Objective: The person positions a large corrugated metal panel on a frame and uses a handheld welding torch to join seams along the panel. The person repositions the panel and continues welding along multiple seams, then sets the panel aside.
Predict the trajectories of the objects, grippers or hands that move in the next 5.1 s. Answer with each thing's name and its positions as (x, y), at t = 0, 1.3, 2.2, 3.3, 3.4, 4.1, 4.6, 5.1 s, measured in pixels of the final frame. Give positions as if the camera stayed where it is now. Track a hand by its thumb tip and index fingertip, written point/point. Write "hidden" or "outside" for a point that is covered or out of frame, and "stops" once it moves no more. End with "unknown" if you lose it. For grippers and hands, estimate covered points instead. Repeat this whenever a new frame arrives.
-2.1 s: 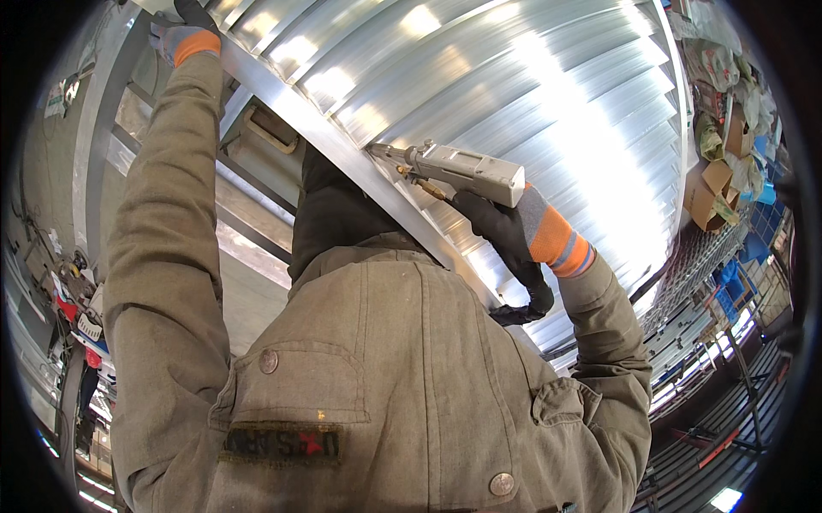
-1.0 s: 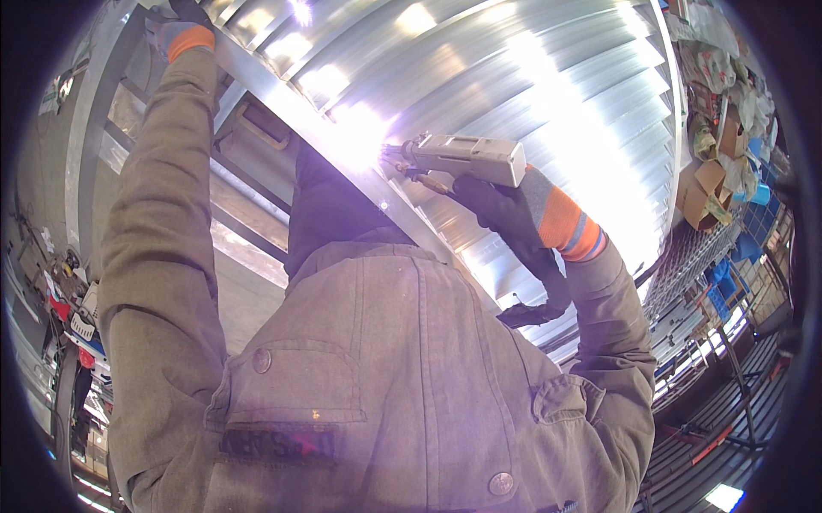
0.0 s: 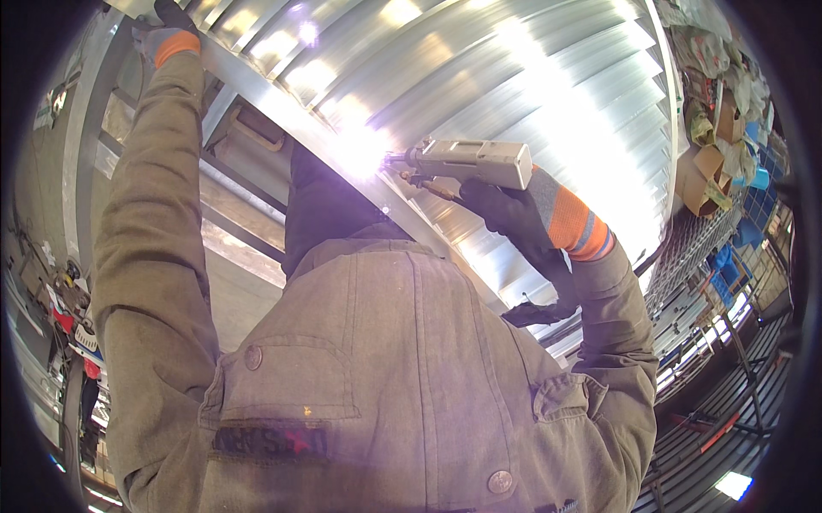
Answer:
handheld welding torch with black cable: (475, 162) (534, 253) (621, 271) hidden hidden (592, 184) stops
left hand: (168, 2)/(138, 30) (446, 136)/(457, 146) (442, 132)/(455, 144) (453, 147)/(468, 155) (453, 146)/(468, 155) (436, 149)/(450, 152) (407, 153)/(425, 156) (399, 156)/(421, 140)
right hand: (469, 194)/(460, 180) (518, 279)/(514, 255) (592, 275)/(582, 277) (381, 218)/(418, 204) (379, 218)/(412, 205) (376, 221)/(391, 202) (389, 202)/(399, 190) (400, 206)/(411, 185)

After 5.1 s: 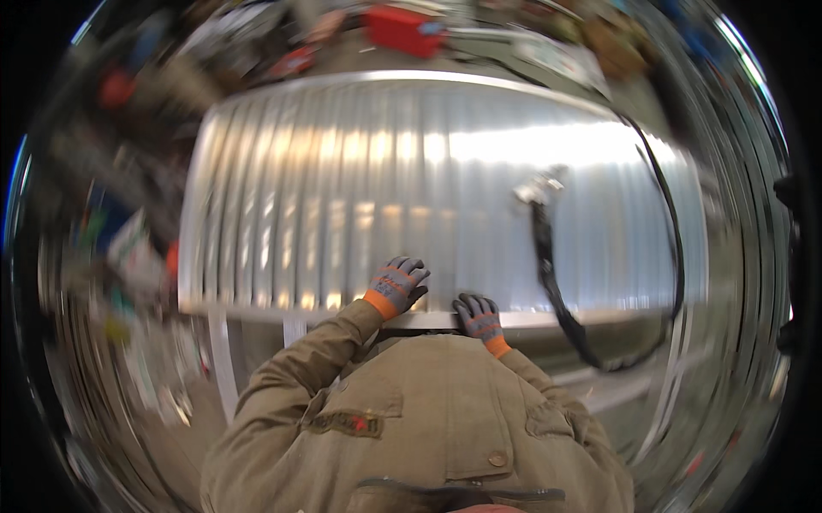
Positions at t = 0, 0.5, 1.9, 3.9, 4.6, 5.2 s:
left hand: (423, 290)/(425, 274) (365, 391)/(344, 397) (272, 285)/(247, 279) (328, 406)/(310, 417) (335, 405)/(316, 415) (337, 399)/(318, 412)
right hand: (461, 317)/(455, 301) (424, 311)/(409, 294) (378, 318)/(360, 298) (389, 303)/(369, 284) (384, 310)/(367, 293) (383, 308)/(365, 290)

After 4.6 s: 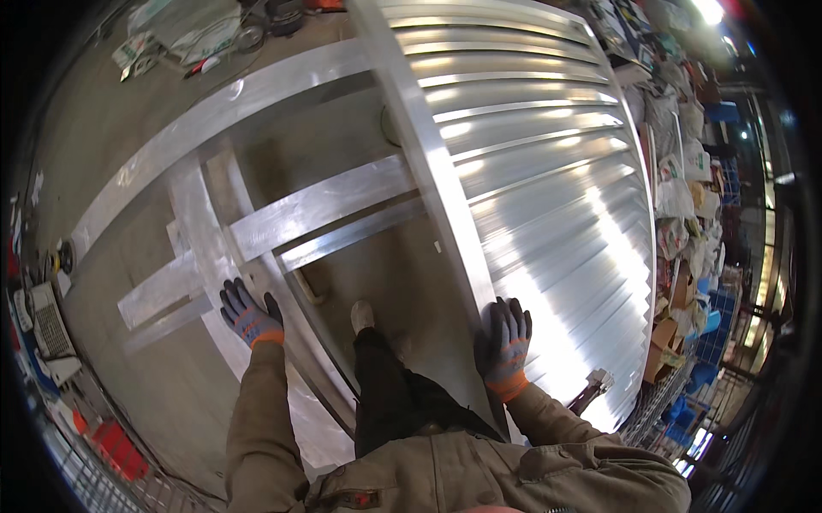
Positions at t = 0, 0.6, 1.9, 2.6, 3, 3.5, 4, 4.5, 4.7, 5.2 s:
left hand: (266, 295)/(236, 278) (276, 295)/(241, 278) (369, 459)/(347, 451) (400, 486)/(386, 483) (387, 492)/(376, 489) (346, 481)/(340, 476) (323, 486)/(322, 485) (316, 512)/(316, 512) outside (238, 499)/(246, 498)
right hand: (480, 333)/(496, 305) (480, 329)/(498, 301) (469, 301)/(484, 270) (465, 286)/(480, 254) (469, 292)/(483, 260) (408, 370)/(414, 350) (441, 375)/(468, 354) (308, 400)/(310, 371) (312, 408)/(311, 380) (314, 417)/(320, 401)

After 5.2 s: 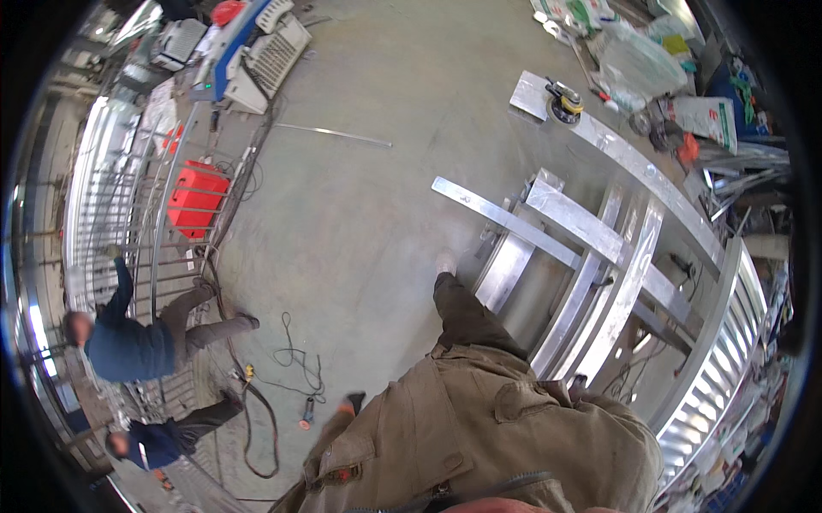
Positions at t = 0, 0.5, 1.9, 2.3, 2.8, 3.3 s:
left hand: (364, 384)/(363, 388) (331, 308)/(329, 309) (440, 19)/(432, 23) (549, 16)/(538, 16) (672, 81)/(666, 82) (693, 116)/(686, 114)
right hand: (547, 387)/(556, 381) (477, 216)/(481, 218) (528, 64)/(530, 74) (574, 105)/(569, 115) (643, 141)/(632, 147) (713, 198)/(705, 203)

